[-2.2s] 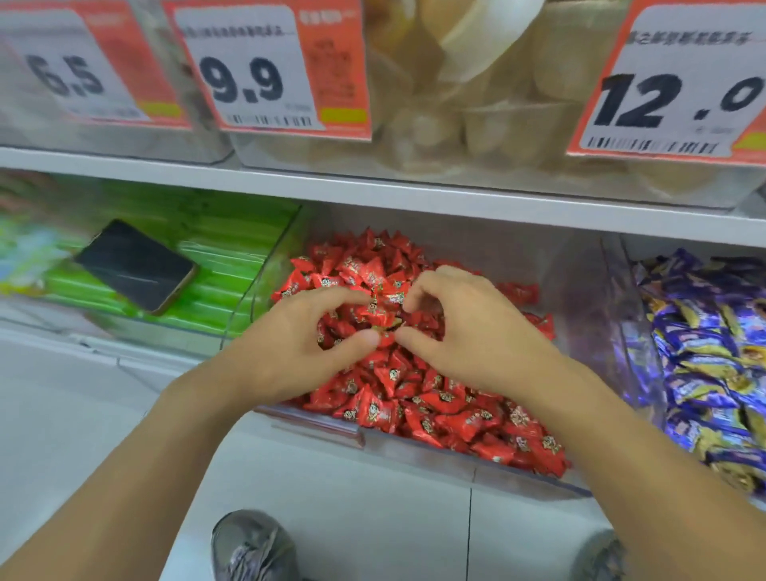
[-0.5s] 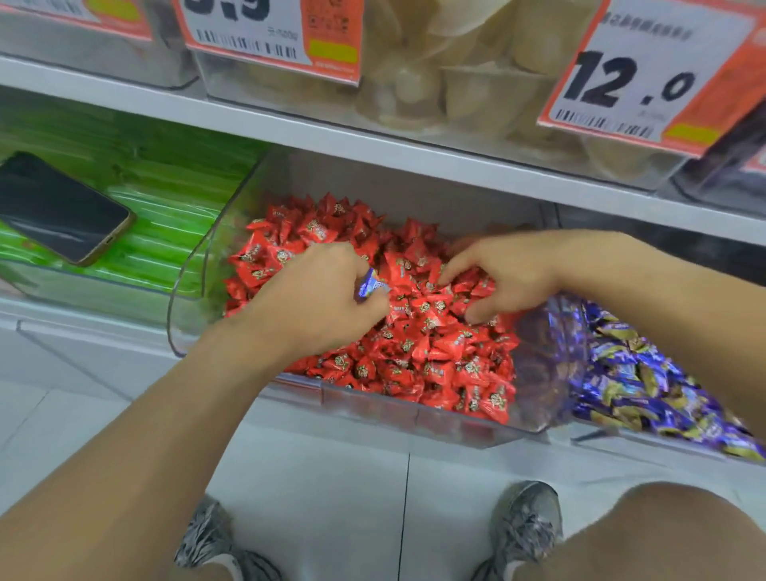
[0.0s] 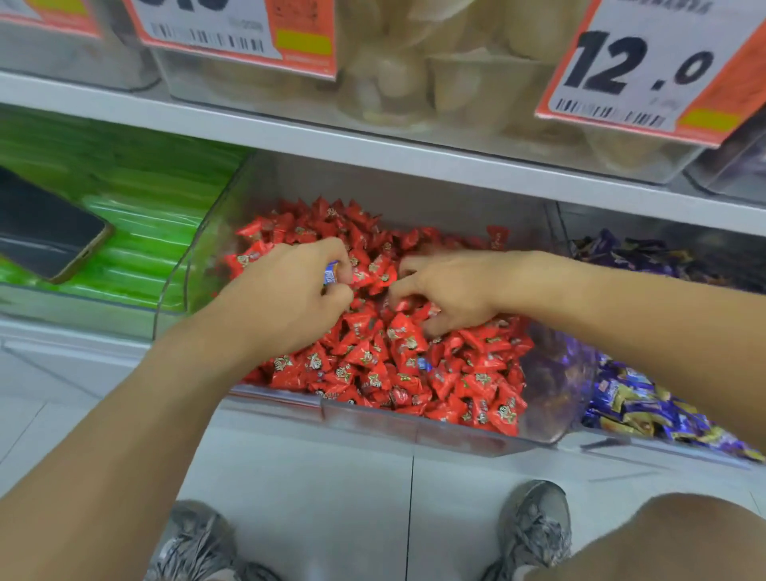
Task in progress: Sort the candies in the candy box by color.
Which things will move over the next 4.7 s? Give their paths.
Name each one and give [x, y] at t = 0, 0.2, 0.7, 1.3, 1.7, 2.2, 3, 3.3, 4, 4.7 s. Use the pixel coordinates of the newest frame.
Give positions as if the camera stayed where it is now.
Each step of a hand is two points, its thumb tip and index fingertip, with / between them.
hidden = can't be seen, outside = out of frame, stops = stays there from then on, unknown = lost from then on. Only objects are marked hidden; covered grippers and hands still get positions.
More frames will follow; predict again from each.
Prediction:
blue and yellow wrapped candy: [330, 273] [340, 289] [381, 327] [360, 315] [371, 287] [356, 274] [344, 259] [377, 293] [524, 298] hidden
blue and yellow wrapped candy: [423, 363] [423, 363] [423, 363] [400, 337] [385, 321] [381, 305] hidden hidden hidden hidden
left hand: [340, 280]/[347, 278] [358, 290]/[341, 295] [401, 333]/[392, 339] [378, 325]/[359, 332] [414, 285]/[392, 307] [394, 269]/[363, 296] [374, 263]/[374, 256] [410, 304]/[409, 296] [480, 287]/[495, 285] [610, 318]/[615, 308]
right hand: [421, 335]/[390, 306] [461, 301]/[450, 299] [442, 378]/[394, 340] [407, 367]/[390, 327] [394, 324]/[390, 262] [402, 380]/[374, 304] [390, 333]/[403, 288] [413, 384]/[402, 334] [515, 305]/[517, 281] outside

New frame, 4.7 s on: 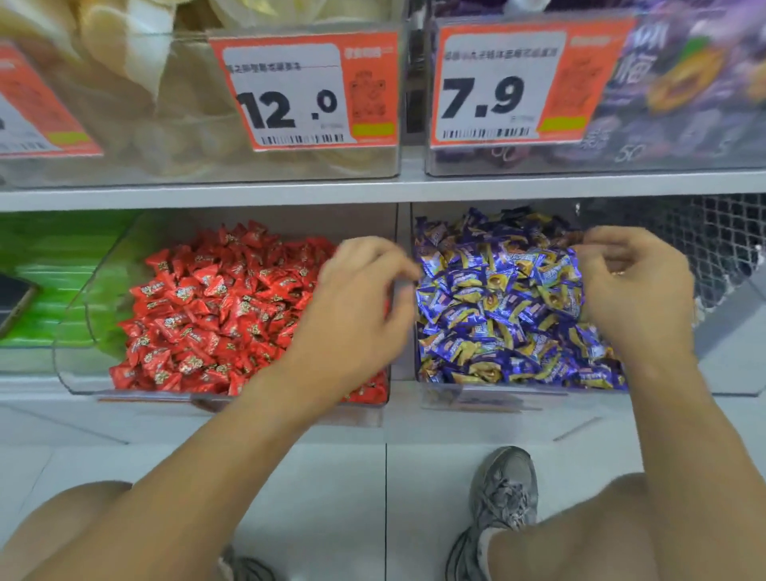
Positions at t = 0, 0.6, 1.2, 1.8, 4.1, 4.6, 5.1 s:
blue and yellow wrapped candy: hidden hidden hidden hidden [127, 382] [120, 345] [113, 307]
left hand: [407, 287]/[417, 278] [238, 344]/[218, 307] [227, 322]/[213, 292] [236, 333]/[233, 313] [114, 385]/[133, 394] unknown
right hand: [592, 249]/[581, 236] [162, 282]/[163, 249] [249, 303]/[254, 291] [206, 308]/[208, 291] [195, 319]/[213, 294] unknown

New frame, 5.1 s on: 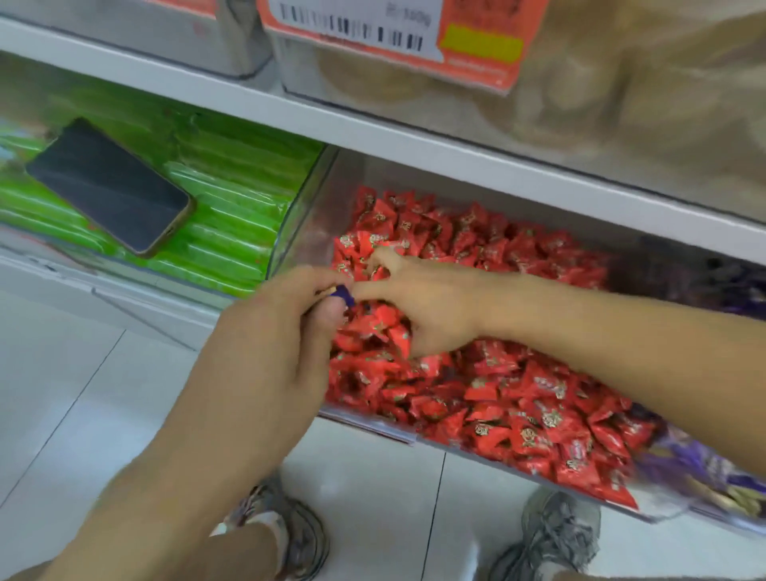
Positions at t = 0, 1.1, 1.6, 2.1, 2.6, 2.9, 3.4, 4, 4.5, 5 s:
blue and yellow wrapped candy: [341, 295] [387, 295] [411, 323] [396, 314] [381, 305] [379, 304] [433, 350] [508, 345] outside hidden
left hand: [344, 298]/[359, 294] [414, 309]/[410, 280] [451, 329]/[438, 308] [438, 353]/[409, 325] [416, 324]/[398, 286] [416, 319]/[393, 291] [463, 367]/[458, 330] [512, 358]/[536, 336] [545, 430]/[536, 371] [589, 485]/[577, 458]
right hand: [381, 353]/[343, 292] [410, 294]/[414, 226] [468, 408]/[443, 347] [432, 345]/[439, 318] [441, 354]/[397, 251] [445, 318]/[430, 271] [574, 463]/[524, 353] [535, 365]/[519, 304] outside outside

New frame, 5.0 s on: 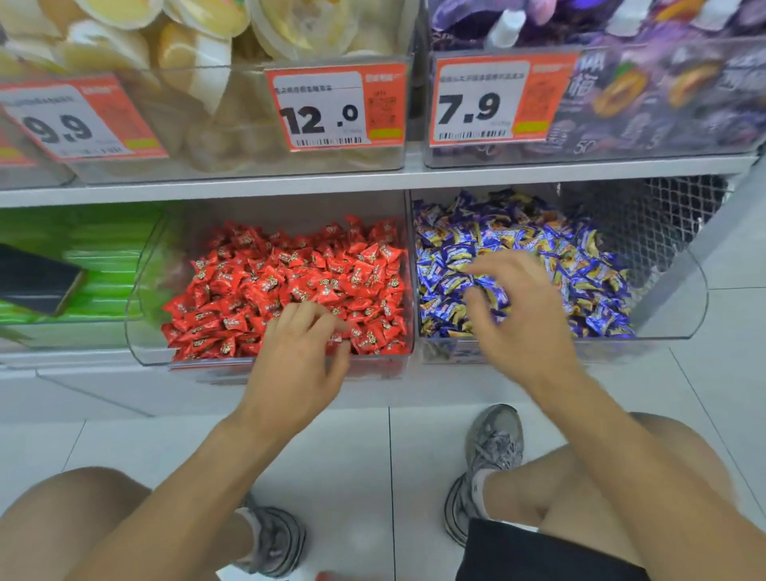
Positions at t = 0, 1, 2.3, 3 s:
clear bin of red candies: [285, 294] [286, 270] [296, 266] [296, 266]
clear bin of blue candies: [529, 276] [529, 276] [525, 277] [514, 257]
left hand: [344, 340]/[344, 332] [212, 304]/[212, 297] [459, 367]/[471, 343] [458, 313]/[459, 303]
right hand: [476, 288]/[468, 272] [335, 292]/[332, 288] [583, 343]/[611, 345] [567, 292]/[579, 297]

